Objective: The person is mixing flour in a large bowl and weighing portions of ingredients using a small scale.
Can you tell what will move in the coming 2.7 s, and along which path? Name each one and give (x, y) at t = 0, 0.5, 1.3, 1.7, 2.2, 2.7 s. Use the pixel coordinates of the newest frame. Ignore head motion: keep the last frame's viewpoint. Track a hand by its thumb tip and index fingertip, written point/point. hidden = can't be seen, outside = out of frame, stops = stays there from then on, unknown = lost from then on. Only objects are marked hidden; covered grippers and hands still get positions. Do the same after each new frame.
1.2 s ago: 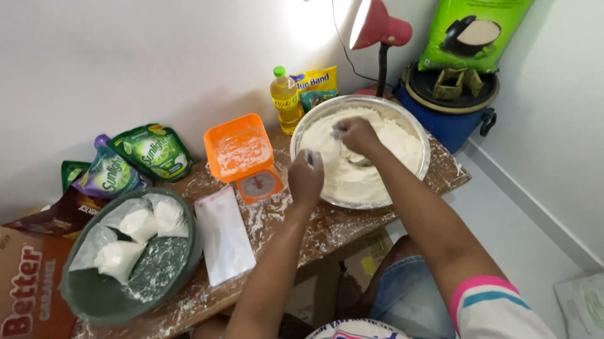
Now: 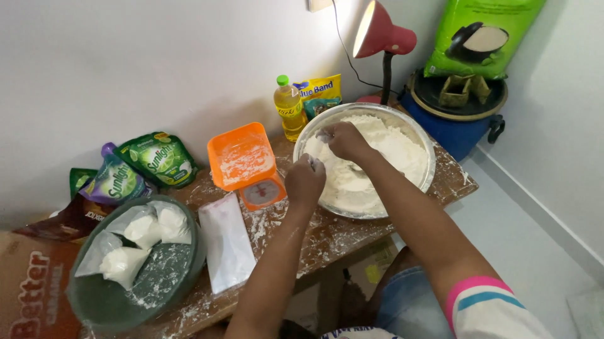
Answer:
metal flour scoop: (357, 169) (372, 163) (368, 148) (374, 142) (350, 152) (328, 146)
small clear plastic bag: (320, 153) (333, 158) (333, 159) (328, 157) (334, 159) (320, 153)
left hand: (318, 162)/(313, 166) (323, 158)/(321, 155) (325, 157)/(319, 153) (316, 151)/(314, 153) (326, 155)/(326, 156) (311, 153)/(308, 147)
right hand: (327, 138)/(320, 135) (390, 172)/(391, 172) (396, 162)/(392, 154) (407, 147)/(409, 139) (367, 151)/(371, 144) (341, 134)/(342, 126)

